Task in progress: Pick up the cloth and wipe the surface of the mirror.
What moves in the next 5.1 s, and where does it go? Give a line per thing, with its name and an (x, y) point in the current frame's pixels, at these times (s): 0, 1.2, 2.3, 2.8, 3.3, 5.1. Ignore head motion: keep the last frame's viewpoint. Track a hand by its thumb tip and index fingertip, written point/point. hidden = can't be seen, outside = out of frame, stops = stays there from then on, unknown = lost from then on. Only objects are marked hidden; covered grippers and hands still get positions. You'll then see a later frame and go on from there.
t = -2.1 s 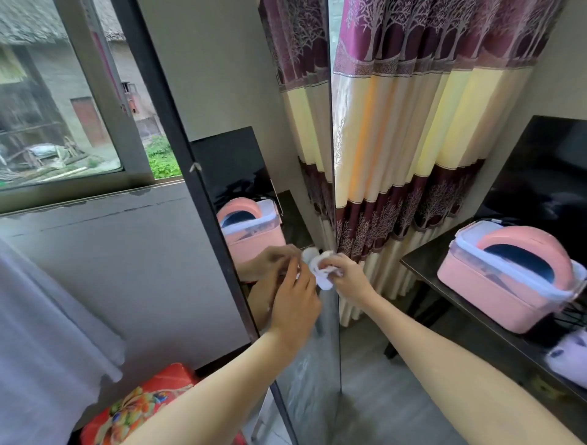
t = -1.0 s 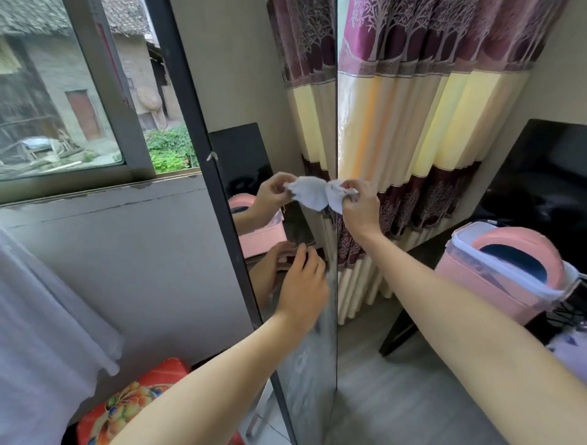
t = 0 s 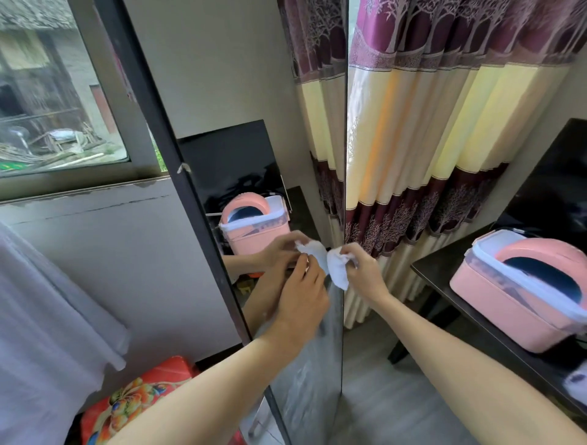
white cloth: (338, 267) (312, 328) (285, 362) (289, 369) (309, 318) (339, 329)
left hand: (317, 290)/(322, 263) (257, 360)/(261, 336) (237, 323)/(256, 303) (255, 334)/(263, 320) (262, 349)/(268, 348) (287, 347)/(261, 330)
right hand: (352, 261)/(340, 255) (319, 319)/(306, 310) (291, 378)/(273, 367) (281, 392)/(269, 382) (310, 335)/(303, 318) (349, 326)/(343, 308)

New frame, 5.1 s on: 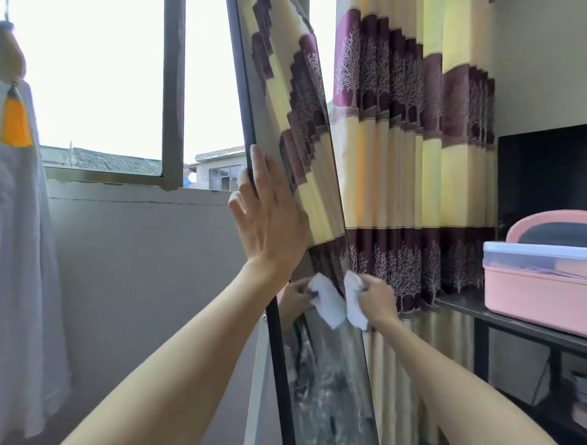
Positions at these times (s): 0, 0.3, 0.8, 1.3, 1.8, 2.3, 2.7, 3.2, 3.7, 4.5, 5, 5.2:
white cloth: (355, 299) (336, 244) (350, 247) (352, 266) (347, 212) (357, 297) (351, 241) (341, 253) (357, 316) (344, 250) (353, 321) (333, 246)
left hand: (288, 212)/(262, 170) (292, 206)/(273, 163) (315, 215)/(296, 179) (312, 214)/(297, 186) (322, 216)/(295, 189) (304, 193)/(290, 166) (304, 196)/(289, 172) (309, 206)/(290, 178) (298, 219)/(282, 190) (270, 208)/(248, 168) (260, 215)/(248, 172) (260, 214)/(248, 171)
right hand: (365, 283)/(355, 271) (341, 251)/(335, 232) (359, 233)/(360, 223) (339, 265)/(350, 262) (354, 216)/(350, 199) (354, 275)/(357, 275) (347, 251)/(347, 238) (346, 227)/(342, 240) (353, 285)/(356, 295) (350, 239)/(349, 233) (355, 294)/(357, 303) (338, 235)/(337, 229)

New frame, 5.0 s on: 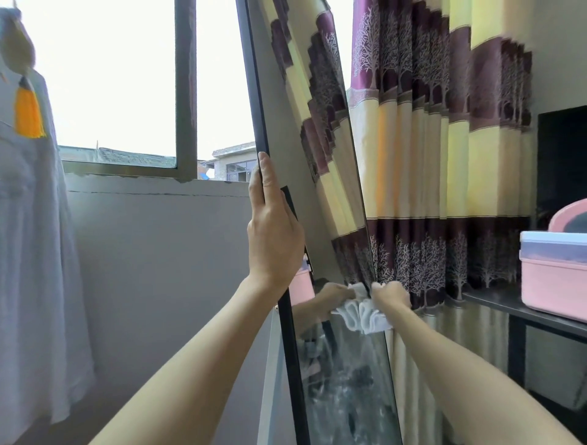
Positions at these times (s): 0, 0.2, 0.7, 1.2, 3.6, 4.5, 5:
white cloth: (374, 315) (353, 235) (347, 263) (367, 323) (363, 332) (390, 313) (461, 340)
left hand: (272, 201)/(258, 153) (272, 199)/(258, 152) (273, 193)/(256, 155) (273, 195)/(258, 153) (268, 176)/(255, 137) (359, 284)/(361, 262) (409, 314)/(401, 296)
right hand: (377, 286)/(378, 296) (357, 223)/(356, 218) (357, 238)/(359, 235) (372, 296)/(376, 300) (367, 330)/(353, 314) (383, 292)/(363, 284) (443, 292)/(438, 293)

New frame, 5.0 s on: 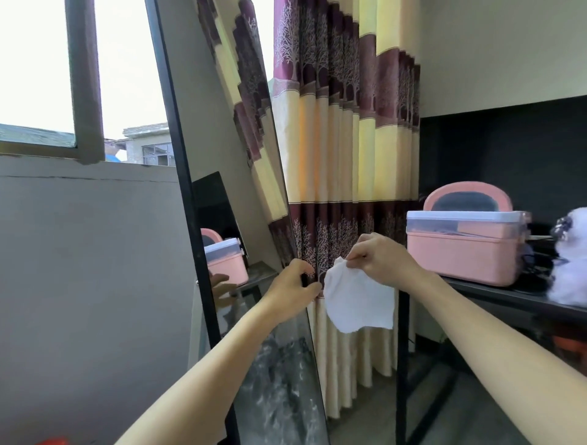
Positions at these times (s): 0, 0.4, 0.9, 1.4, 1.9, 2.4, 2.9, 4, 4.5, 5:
white cloth: (358, 296) (363, 318) (365, 321) (347, 294) (301, 222) (217, 162) (265, 294) (248, 310) (285, 322) (294, 402)
left hand: (320, 281)/(314, 267) (324, 284)/(324, 276) (356, 306)/(354, 308) (325, 268)/(330, 270) (266, 197)/(270, 195) (179, 170)/(197, 162) (196, 198)/(209, 204) (205, 262)/(219, 259) (205, 274)/(208, 261) (205, 275)/(206, 258)
right hand: (346, 261)/(343, 262) (366, 260)/(364, 263) (365, 249)/(362, 252) (341, 284)/(339, 257) (307, 214)/(299, 204) (209, 164)/(202, 146) (263, 280)/(244, 279) (251, 318)/(245, 296) (286, 309)/(294, 292) (297, 381)/(297, 379)

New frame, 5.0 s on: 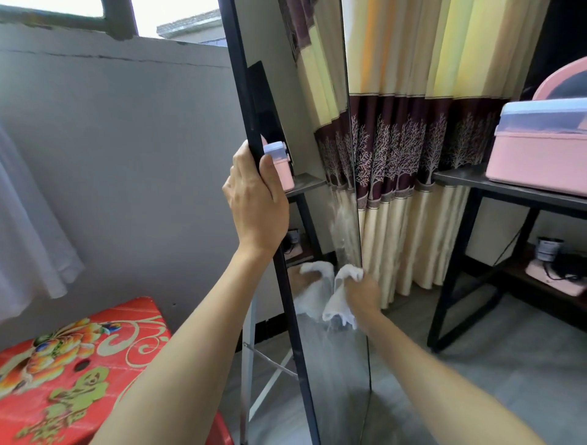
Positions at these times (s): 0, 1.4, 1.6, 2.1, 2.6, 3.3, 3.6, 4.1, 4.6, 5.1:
white cloth: (343, 295) (351, 246) (338, 184) (354, 239) (349, 286) (349, 255) (370, 247) (394, 274) (390, 266) (371, 273)
left hand: (261, 153)/(259, 139) (258, 152)/(259, 149) (254, 155)/(260, 157) (257, 152)/(261, 155) (254, 153)/(259, 155) (257, 154)/(251, 149) (258, 157)/(241, 137) (305, 186)/(295, 141) (392, 238)/(382, 251) (359, 241)/(342, 247)
right hand: (348, 278)/(347, 276) (359, 238)/(360, 232) (348, 187)/(349, 168) (365, 233)/(365, 218) (355, 263)/(355, 268) (355, 237)/(350, 238) (384, 228)/(375, 229) (403, 222)/(395, 229) (394, 220)/(386, 224) (381, 245)/(365, 237)

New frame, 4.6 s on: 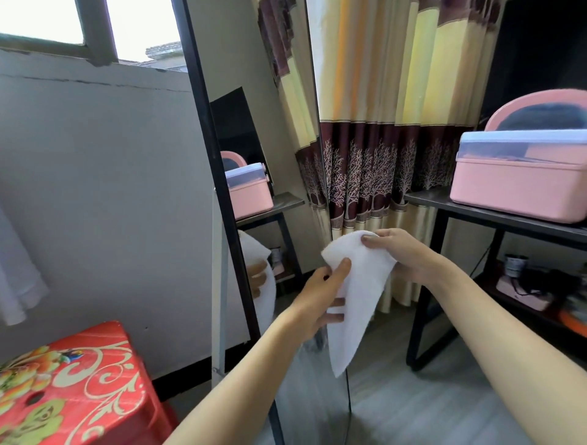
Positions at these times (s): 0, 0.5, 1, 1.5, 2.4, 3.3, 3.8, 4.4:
white cloth: (356, 286) (339, 293) (361, 263) (284, 214) (303, 347) (280, 329) (301, 279) (312, 293)
left hand: (355, 259)/(349, 271) (327, 262)/(313, 267) (323, 250)/(322, 248) (242, 231)/(220, 187) (242, 244)/(240, 231) (239, 244)/(239, 234) stops
right hand: (358, 241)/(351, 245) (346, 266)/(333, 258) (361, 255)/(364, 250) (281, 229)/(283, 199) (310, 340)/(296, 328) (287, 336)/(277, 326) (306, 282)/(297, 273) (310, 293)/(312, 277)

